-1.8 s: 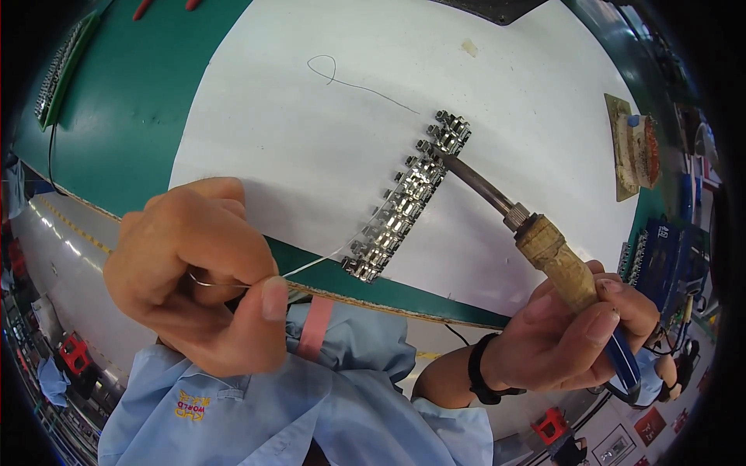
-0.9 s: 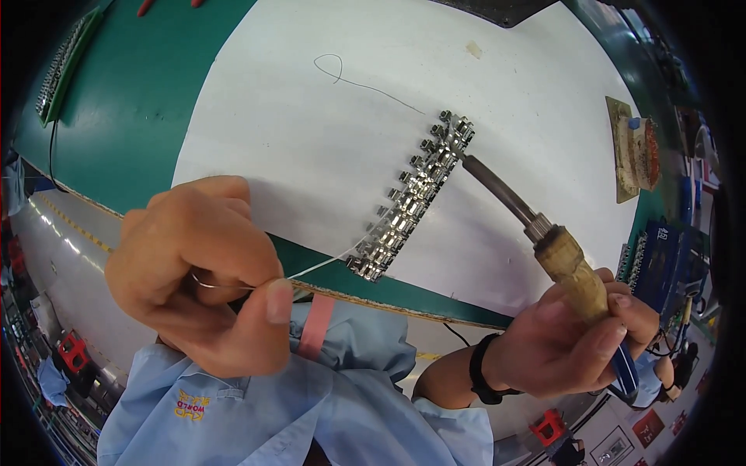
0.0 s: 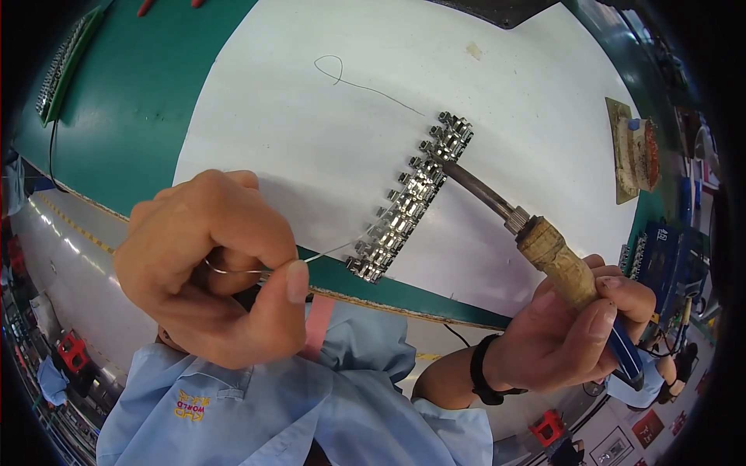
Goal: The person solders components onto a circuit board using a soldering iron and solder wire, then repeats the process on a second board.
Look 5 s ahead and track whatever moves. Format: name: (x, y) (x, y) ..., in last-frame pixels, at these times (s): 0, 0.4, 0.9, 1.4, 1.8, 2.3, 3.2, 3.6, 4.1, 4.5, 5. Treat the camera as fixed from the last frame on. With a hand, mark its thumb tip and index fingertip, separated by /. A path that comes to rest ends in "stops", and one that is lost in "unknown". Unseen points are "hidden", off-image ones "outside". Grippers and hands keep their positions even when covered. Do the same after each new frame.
soldering iron with wrapped handle: (541, 242) (556, 274) (536, 255) (534, 254) (541, 261) (533, 256) (530, 269) (525, 268) (537, 278) (527, 269) (540, 297)
solder wire: (307, 261) (295, 277) (299, 273) (295, 269) (300, 272) (315, 262) (307, 271) (316, 260) (308, 269) stops
left hand: (317, 269)/(255, 262) (311, 291)/(245, 278) (313, 285)/(247, 273) (305, 282)/(242, 271) (315, 286)/(249, 271) (319, 268)/(267, 265) (314, 281)/(259, 274) (313, 265)/(274, 264) (312, 273)/(260, 267) (312, 272)/(264, 266) (318, 272)/(267, 265)
right hand: (617, 304)/(611, 280) (621, 356)/(619, 313) (588, 341)/(619, 295) (594, 334)/(613, 296) (607, 328)/(616, 301) (599, 325)/(614, 291) (588, 346)/(610, 308) (581, 356)/(608, 304) (608, 354)/(615, 318) (582, 343)/(612, 309) (591, 382)/(599, 343)

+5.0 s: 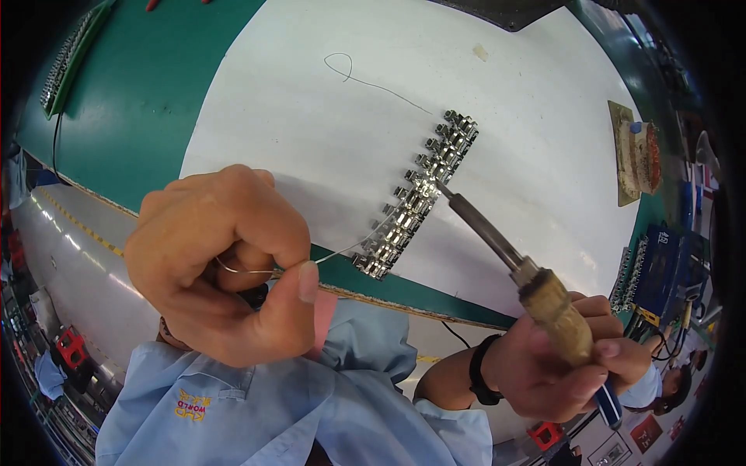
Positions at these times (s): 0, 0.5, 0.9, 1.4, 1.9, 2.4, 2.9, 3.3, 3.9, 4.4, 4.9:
soldering iron with wrapped handle: (543, 296) (536, 271) (530, 267) (528, 269) (545, 284) (523, 294) (515, 284) (510, 285) (526, 289) (520, 284) (523, 280)
solder wire: (317, 261) (320, 261) (326, 255) (325, 250) (320, 258) (330, 255) (331, 246) (330, 238) (334, 248) (339, 243) (339, 238)
left hand: (324, 266)/(272, 258) (322, 264)/(276, 262) (325, 262)/(285, 261) (320, 255)/(283, 253) (321, 263)/(274, 259) (327, 261)/(281, 258) (320, 254)/(284, 248) (311, 243)/(277, 242) (321, 250)/(285, 249) (317, 248)/(296, 247) (321, 244)/(297, 244)
right hand: (594, 380)/(602, 342) (607, 339)/(612, 309) (602, 333)/(615, 303) (598, 337)/(606, 311) (605, 367)/(618, 325) (577, 380)/(608, 338) (512, 372)/(595, 333) (508, 367)/(592, 338) (588, 368)/(614, 330) (583, 359)/(596, 328) (590, 360)/(610, 322)

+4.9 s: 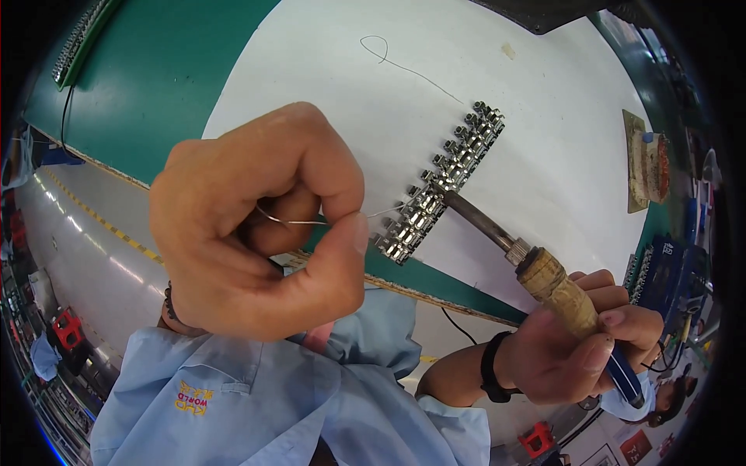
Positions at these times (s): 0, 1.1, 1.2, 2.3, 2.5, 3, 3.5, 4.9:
soldering iron with wrapped handle: (541, 274) (518, 302) (518, 302) (529, 294) (529, 289) (529, 288) (535, 310) (528, 314)
solder wire: (367, 217) (323, 227) (324, 227) (330, 225) (334, 224) (342, 221) (326, 219) (332, 220)
left hand: (347, 222)/(322, 220) (345, 234)/(320, 227) (344, 234)/(321, 226) (344, 236)/(328, 233) (348, 236)/(335, 232) (352, 233)/(342, 228) (343, 231)/(332, 225) (344, 232)/(333, 225)
right hand: (606, 353)/(622, 320) (568, 386)/(581, 353) (569, 386)/(581, 352) (587, 369)/(597, 338) (590, 362)/(598, 334) (591, 357)/(598, 331) (589, 382)/(594, 353) (583, 389)/(593, 349)

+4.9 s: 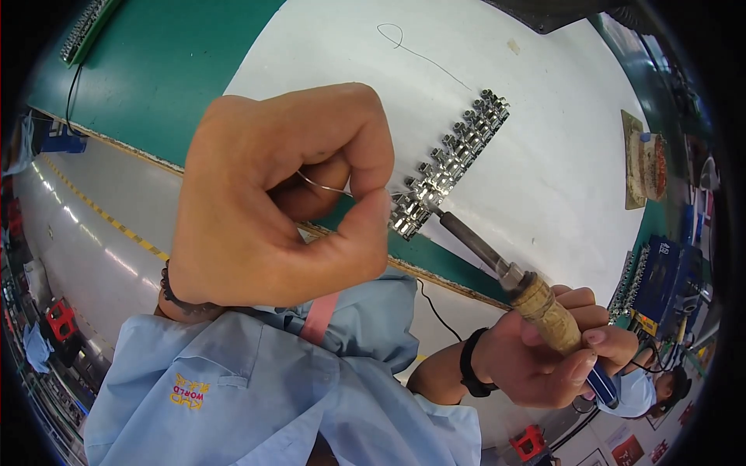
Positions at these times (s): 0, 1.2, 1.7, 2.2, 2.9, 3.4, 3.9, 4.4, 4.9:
soldering iron with wrapped handle: (532, 297) (532, 296) (523, 286) (518, 283) (517, 283) (521, 285) (558, 302) (633, 252) (644, 233)
solder wire: (344, 192) (354, 196) (359, 200) (362, 194) (352, 194) (349, 200) (381, 177) (455, 230) (525, 289)
circuit board strip with metal connectors: (451, 165) (451, 165) (451, 165) (451, 165) (451, 165) (451, 165) (487, 129) (515, 102) (515, 102)
left hand: (355, 205)/(346, 196) (362, 205)/(353, 198) (365, 208)/(358, 202) (371, 204)/(360, 199) (372, 203)/(364, 195) (365, 212)/(354, 201) (396, 184)/(377, 165) (503, 277)/(504, 266) (493, 300)/(481, 287)
right hand: (589, 370)/(596, 334) (580, 375)/(594, 341) (579, 361)/(596, 331) (581, 353)/(591, 326) (577, 348)/(589, 330) (580, 358)/(592, 333) (600, 368)/(599, 349) (595, 388)/(607, 325) (561, 331)/(558, 297)

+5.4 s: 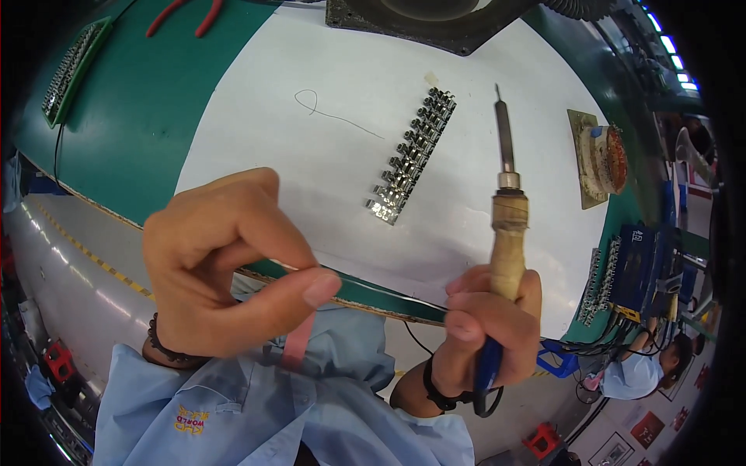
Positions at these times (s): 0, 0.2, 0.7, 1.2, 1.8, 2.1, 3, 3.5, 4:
soldering iron with wrapped handle: (509, 213) (535, 242) (527, 289) (493, 279) (485, 269) (484, 268) (504, 259) (500, 257) (493, 292)
solder wire: (356, 281) (292, 255) (296, 252) (300, 252) (308, 246) (298, 246) (306, 253) (316, 243) (310, 256)
left hand: (326, 281)/(281, 271) (292, 272)/(238, 270) (296, 261)/(236, 268) (295, 260)/(245, 270) (311, 256)/(248, 268) (301, 254)/(244, 265) (318, 267)/(253, 272) (319, 260)/(256, 268) (317, 270)/(255, 277)
right hand: (438, 320)/(469, 297) (524, 332)/(541, 292) (562, 362)/(557, 322) (544, 335)/(551, 308) (546, 328)/(550, 295) (546, 333)/(549, 297) (572, 306)/(556, 278) (567, 302)/(554, 277) (543, 352)/(569, 306)

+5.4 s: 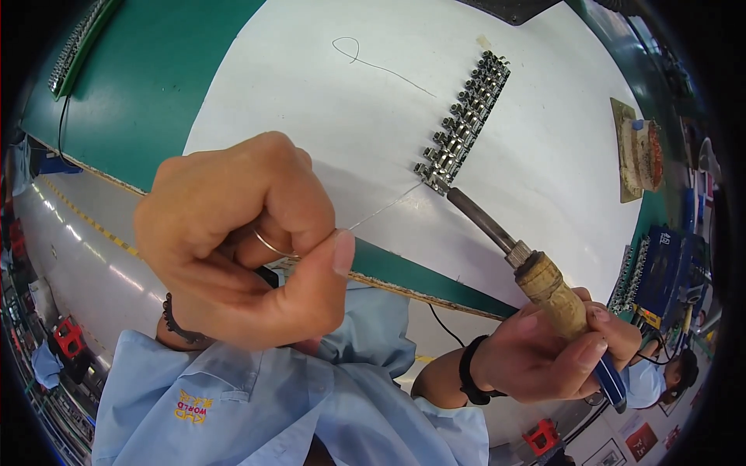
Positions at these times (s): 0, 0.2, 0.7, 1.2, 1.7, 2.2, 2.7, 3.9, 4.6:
soldering iron with wrapped handle: (539, 277) (534, 274) (527, 269) (560, 287) (569, 287) (599, 286) (636, 271) (628, 277) (628, 274)
solder wire: (352, 227) (353, 225) (362, 216) (334, 248) (343, 242) (350, 238) (343, 252) (295, 255) hidden
circuit board strip with metal connectors: (465, 121) (465, 121) (465, 121) (465, 121) (465, 121) (491, 166) (477, 205) (478, 224) hidden
left hand: (357, 244)/(286, 248) (359, 240)/(289, 246) (360, 230)/(296, 241) (329, 239)/(249, 260) (401, 210)/(388, 159) (399, 212)/(413, 156) (390, 249)/(416, 176) (350, 245)/(353, 172) unknown
right hand: (569, 343)/(599, 312) (567, 340)/(599, 310) (575, 342)/(601, 305) (600, 355)/(603, 322) (618, 348)/(602, 324) (619, 365)/(624, 328) (631, 362)/(644, 326) (631, 356)/(643, 322) (631, 348)/(628, 323)

